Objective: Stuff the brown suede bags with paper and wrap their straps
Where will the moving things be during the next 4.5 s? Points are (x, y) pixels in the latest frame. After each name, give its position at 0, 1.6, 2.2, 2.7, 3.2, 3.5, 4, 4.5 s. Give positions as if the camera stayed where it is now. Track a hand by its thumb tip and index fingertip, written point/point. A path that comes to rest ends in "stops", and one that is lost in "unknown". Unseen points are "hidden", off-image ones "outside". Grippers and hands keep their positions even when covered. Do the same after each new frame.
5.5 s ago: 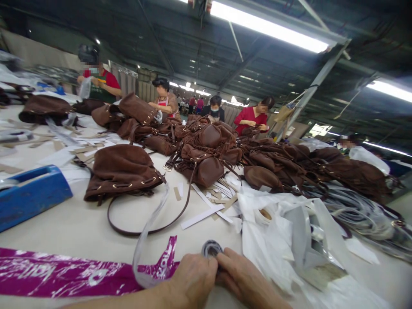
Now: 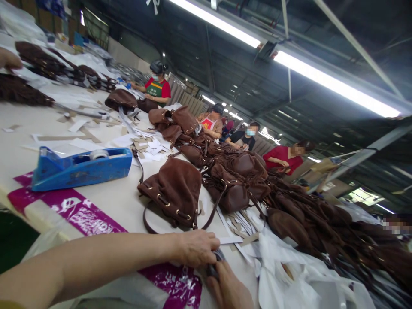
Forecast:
strap wrapped in gray-white paper: (216, 262) (177, 233) (173, 220) (175, 225) (174, 228) (173, 229) (179, 229) (178, 224)
cardboard strip: hidden hidden hidden (244, 203) (185, 237) (183, 236) (179, 233) hidden
left hand: (207, 267)/(205, 264) (173, 224)/(174, 226) (171, 210)/(172, 216) (175, 213)/(175, 221) (176, 215)/(173, 225) (178, 217)/(174, 227) (185, 224)/(182, 233) (175, 233)/(180, 229)

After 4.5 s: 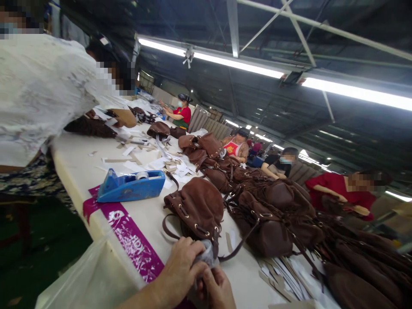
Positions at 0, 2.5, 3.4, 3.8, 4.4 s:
strap wrapped in gray-white paper: (205, 255) (198, 228) (192, 243) (188, 254) (191, 254)
cardboard strip: hidden (191, 220) (191, 243) hidden hidden
left hand: (202, 265)/(207, 261) (195, 227)/(195, 227) (191, 251)/(189, 254) (190, 264)/(189, 262) (188, 267)/(194, 265)
right hand: (204, 265)/(198, 265) (233, 259)/(220, 268) (195, 250)/(195, 259) (194, 256)/(201, 259) (194, 260)/(198, 263)

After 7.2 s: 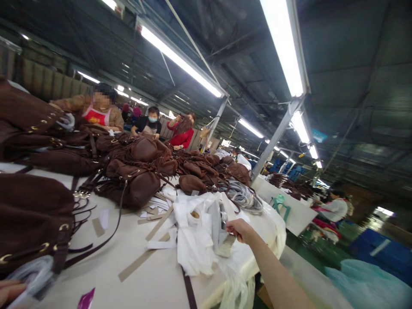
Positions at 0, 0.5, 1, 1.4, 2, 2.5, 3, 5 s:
brown suede drawstring bag: (32, 219) (32, 219) (32, 219) (32, 219) (32, 219) (32, 219) (32, 219) (7, 239)
strap wrapped in gray-white paper: hidden hidden (42, 278) (44, 276) (45, 279) (41, 279) (47, 282) outside
piece of clear tape: (225, 227) (233, 245) (168, 262) (45, 294) (47, 292) (41, 293) hidden hidden
right hand: (223, 221)/(224, 223) (231, 240)/(232, 241) unknown

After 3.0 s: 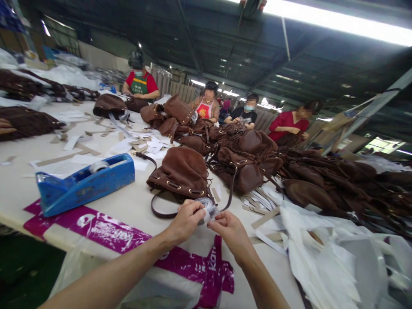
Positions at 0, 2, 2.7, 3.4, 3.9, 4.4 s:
brown suede drawstring bag: (181, 173) (186, 178) (198, 166) (190, 173) (196, 172) (203, 171)
strap wrapped in gray-white paper: (206, 210) (205, 228) (234, 181) (224, 195) stops
left hand: (204, 210)/(204, 217) (154, 190)/(168, 177) (183, 151)/(184, 157) (155, 191)/(161, 193) unknown
right hand: (209, 222)/(215, 220) (212, 226)/(223, 212) (240, 176)/(243, 169) (232, 210)/(228, 202) (319, 251)/(310, 257) (335, 293)/(313, 267)

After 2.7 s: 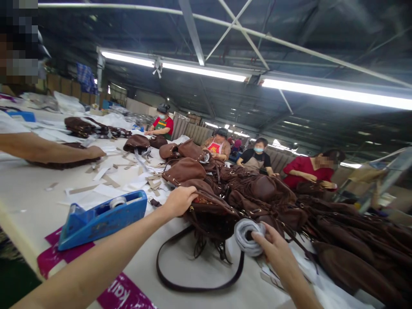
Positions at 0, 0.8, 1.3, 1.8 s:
brown suede drawstring bag: (209, 210) (202, 219) (208, 219) (213, 219)
strap wrapped in gray-white paper: (248, 236) (237, 253) (239, 250) (239, 250)
left hand: (196, 194)/(196, 200) (163, 235)/(169, 238) unknown
right hand: (255, 232)/(257, 222) (248, 278)/(242, 264) outside outside

